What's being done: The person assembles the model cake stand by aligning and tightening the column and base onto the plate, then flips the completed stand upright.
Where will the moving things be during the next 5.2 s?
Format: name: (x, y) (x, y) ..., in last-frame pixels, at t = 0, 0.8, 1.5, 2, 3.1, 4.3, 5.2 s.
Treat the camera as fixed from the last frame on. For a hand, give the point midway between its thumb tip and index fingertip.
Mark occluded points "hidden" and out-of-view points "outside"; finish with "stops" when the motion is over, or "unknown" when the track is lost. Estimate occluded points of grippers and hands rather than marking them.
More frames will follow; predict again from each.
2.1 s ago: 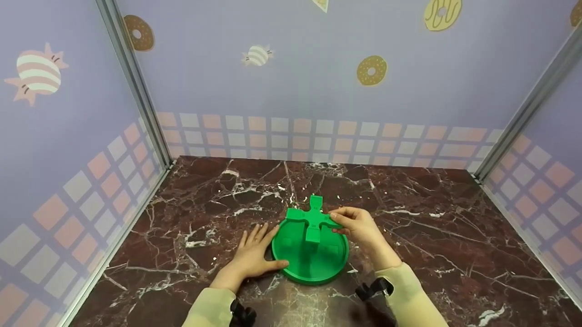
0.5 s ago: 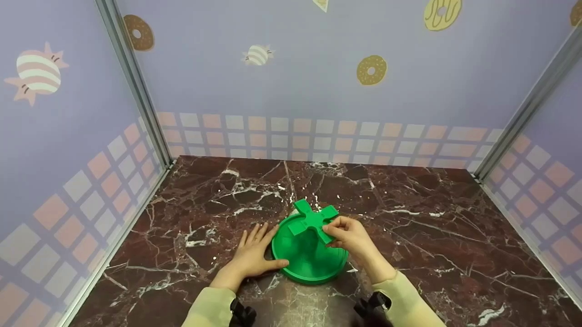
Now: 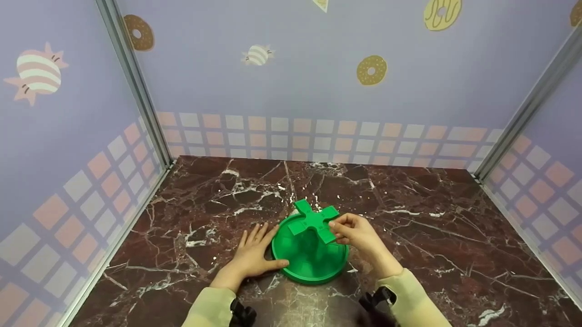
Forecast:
right hand: (327, 222) (325, 206) (329, 217) (326, 226) (327, 228) (328, 210) (329, 220)

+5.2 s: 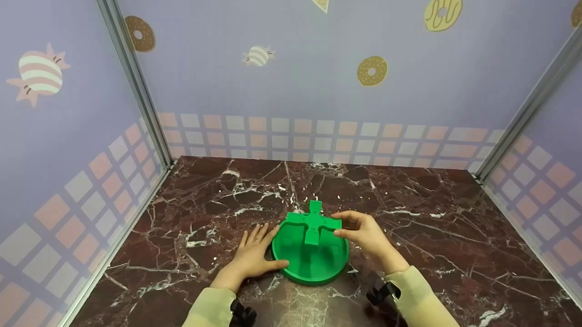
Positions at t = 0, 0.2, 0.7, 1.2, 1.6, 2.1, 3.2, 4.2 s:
right hand: (329, 221) (328, 223) (325, 228) (322, 233) (318, 235) (329, 228) (329, 211) (329, 222)

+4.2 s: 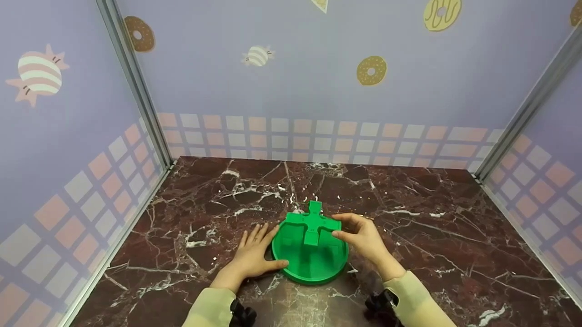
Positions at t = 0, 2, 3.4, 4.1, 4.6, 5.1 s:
right hand: (328, 221) (318, 235) (327, 208) (328, 213) (328, 217) (328, 221)

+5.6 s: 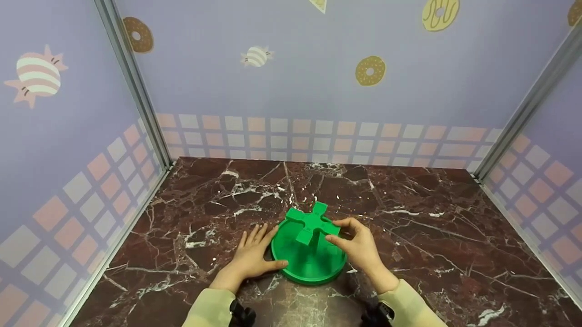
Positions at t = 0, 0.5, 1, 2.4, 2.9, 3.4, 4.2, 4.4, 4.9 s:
right hand: (326, 226) (324, 230) (322, 233) (320, 235) (319, 236) (319, 235) (320, 237) (326, 237) (338, 241)

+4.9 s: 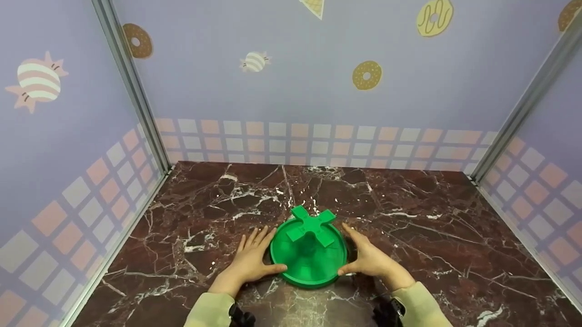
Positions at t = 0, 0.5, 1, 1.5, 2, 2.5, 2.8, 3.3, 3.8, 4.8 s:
green cross-shaped stand base: (312, 224) (312, 224) (312, 225) (312, 221) (314, 206) (315, 191) (315, 188) (307, 188) hidden hidden
green round plate with column: (308, 255) (308, 255) (308, 255) (309, 253) (311, 241) (315, 229) (315, 225) (311, 222) (314, 222) hidden
left hand: (278, 243) (279, 248) (279, 248) (279, 247) (279, 235) (280, 223) (279, 221) (274, 216) (275, 215) unknown
right hand: (337, 244) (335, 251) (334, 251) (335, 249) (336, 240) (344, 224) (346, 221) (342, 221) (352, 212) unknown

